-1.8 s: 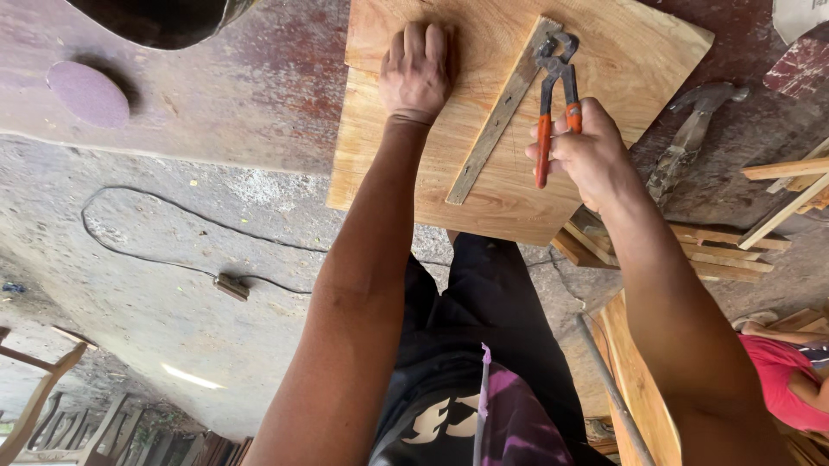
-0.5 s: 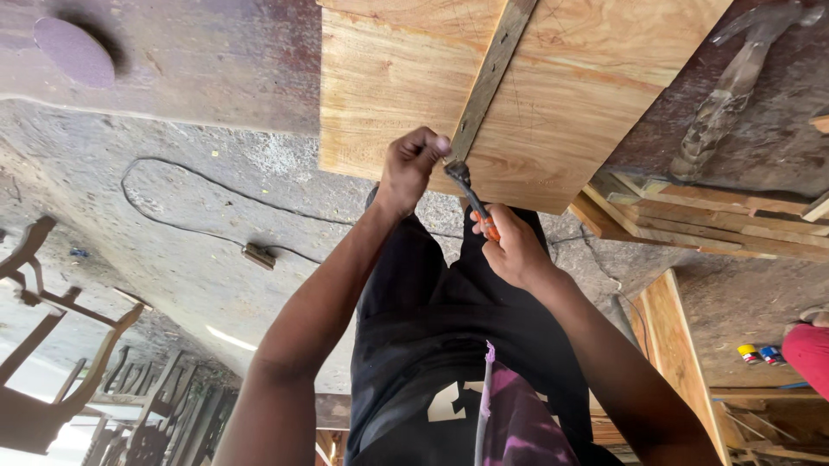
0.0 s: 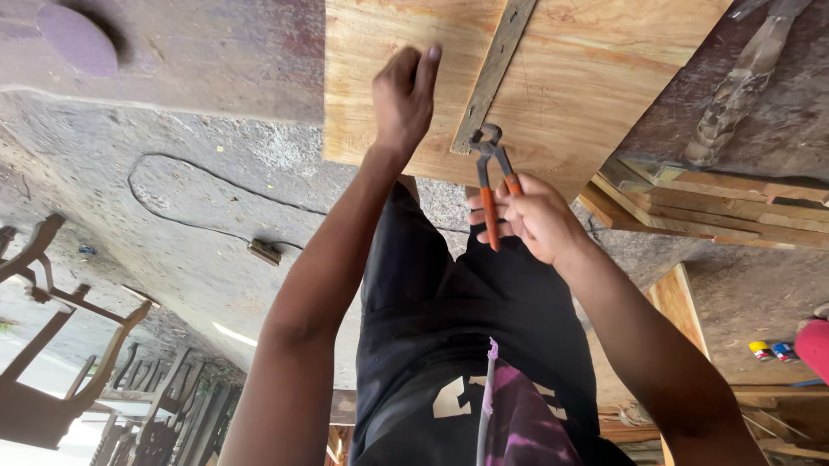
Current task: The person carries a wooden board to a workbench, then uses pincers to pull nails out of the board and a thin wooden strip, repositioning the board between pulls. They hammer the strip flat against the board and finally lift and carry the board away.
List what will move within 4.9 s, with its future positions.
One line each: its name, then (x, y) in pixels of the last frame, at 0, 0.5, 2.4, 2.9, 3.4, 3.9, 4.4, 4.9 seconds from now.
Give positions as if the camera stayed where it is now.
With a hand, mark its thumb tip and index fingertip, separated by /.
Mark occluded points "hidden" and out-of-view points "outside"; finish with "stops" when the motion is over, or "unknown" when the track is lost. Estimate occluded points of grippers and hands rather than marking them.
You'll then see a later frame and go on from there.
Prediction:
light wooden board: (499, 54) (506, 55) (492, 79) (502, 56) stops
thin wooden strip: (499, 54) (499, 54) (499, 54) (499, 54) (499, 54) (504, 41) (506, 36) (509, 30)
orange-handled pincers: (494, 175) (467, 150) (468, 174) (471, 178) (496, 170) (554, 92) (701, 70) outside
left hand: (435, 47)/(424, 80) (444, 8)/outside outside/(435, 2) (454, 121)/(457, 127) (428, 108)/(430, 115) (476, 89)/(449, 101) (489, 107)/(466, 86) outside/(407, 29)
right hand: (510, 210)/(501, 195) (498, 181)/(487, 172) (460, 210)/(467, 193) (476, 214)/(476, 200) (502, 202)/(501, 189) (545, 133)/(551, 130) (659, 122)/(680, 102) (756, 104)/(790, 94)

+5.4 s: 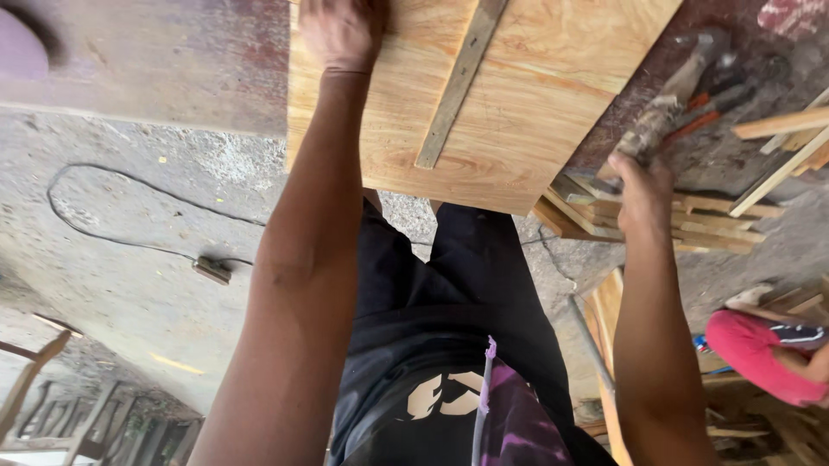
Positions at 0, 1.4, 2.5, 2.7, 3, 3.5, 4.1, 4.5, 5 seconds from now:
light wooden board: (460, 75) (448, 39) (456, 39) (455, 34) (458, 27) (465, 24) stops
claw hammer with wrapped handle: (663, 110) outside outside outside outside outside outside outside outside
right hand: (618, 158)/(630, 142) (602, 114)/(649, 54) (526, 67)/outside (537, 34)/outside outside (565, 27)/outside outside outside (587, 10)/outside

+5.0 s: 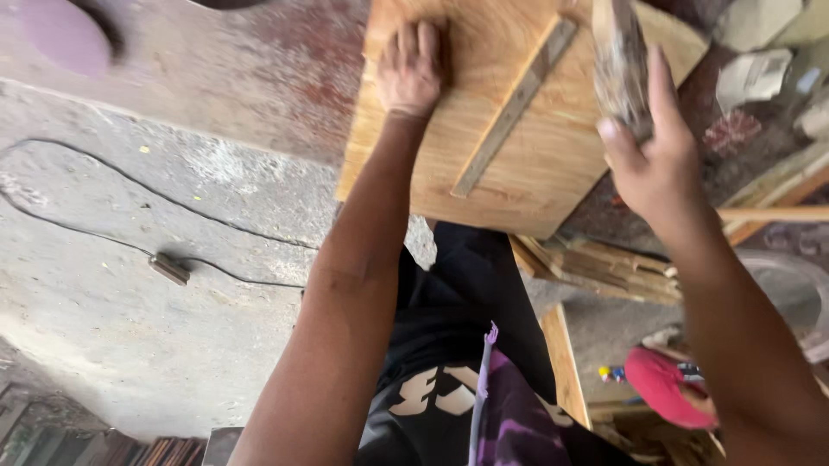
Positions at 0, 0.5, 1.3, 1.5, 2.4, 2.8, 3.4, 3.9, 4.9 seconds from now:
light wooden board: (503, 101) (510, 101) (511, 108) (509, 104) (524, 113) (497, 120) stops
thin wooden strip: (513, 109) (513, 109) (513, 109) (513, 109) (513, 109) (510, 102) (462, 85) (470, 92) (470, 92)
claw hammer with wrapped handle: (619, 62) (611, 49) (582, 68) (601, 46) (570, 149) (573, 124) (580, 165) (525, 170) (545, 156)
left hand: (437, 27)/(428, 28) (438, 36)/(434, 11) (446, 30)/(442, 24) (444, 35)/(439, 7) (448, 26)/(427, 37) (474, 162)/(465, 139) (427, 131)/(422, 130) (441, 138)/(415, 123) (449, 134)/(422, 122)
right hand: (608, 122)/(656, 60) (640, 111)/(652, 39) (624, 128)/(623, 51) (613, 95)/(607, 14) (535, 191)/(554, 167) (531, 137)/(586, 132) (541, 198)/(552, 180) (503, 209)/(531, 191) (492, 175)/(520, 164)

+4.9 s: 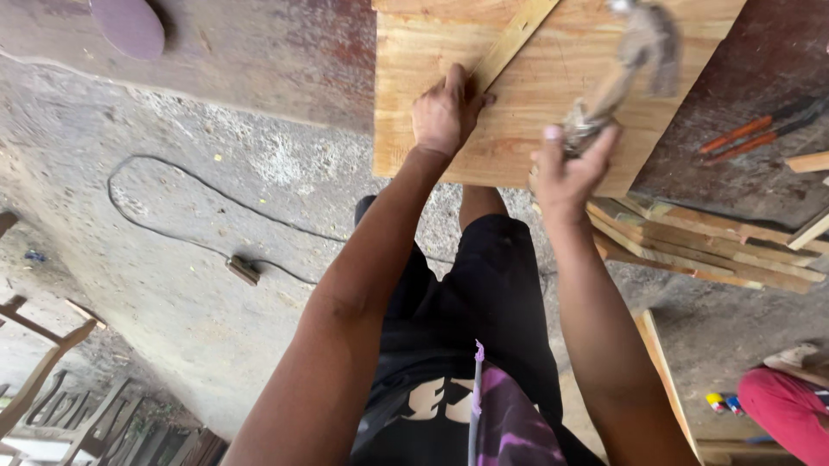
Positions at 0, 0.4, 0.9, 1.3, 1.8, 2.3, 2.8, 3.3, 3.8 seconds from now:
light wooden board: (538, 58) (538, 58) (538, 58) (538, 58) (538, 58) (538, 58) (538, 58) (538, 58) (482, 88)
thin wooden strip: (512, 39) (514, 41) (514, 42) (498, 63) (657, 136) (718, 163) (773, 187) stops
orange-handled pincers: (764, 129) (764, 129) (764, 129) (764, 129) (764, 129) (764, 129) (740, 123) (733, 133) (733, 133)
claw hammer with wrapped handle: (606, 93) (520, 97) (573, 71) (533, 102) (597, 271) (648, 308) (714, 193) (759, 138) (759, 138)
left hand: (493, 94)/(462, 84) (494, 92)/(462, 82) (495, 93)/(462, 80) (489, 92)/(456, 76) (563, 210)/(568, 203) unknown
right hand: (542, 125)/(575, 110) (514, 134)/(549, 110) (541, 105)/(573, 95) (501, 144)/(535, 132) (562, 274)/(573, 278) (614, 308)/(622, 311) (668, 214)/(701, 213) (613, 161)/(661, 148) (529, 180)/(539, 172)

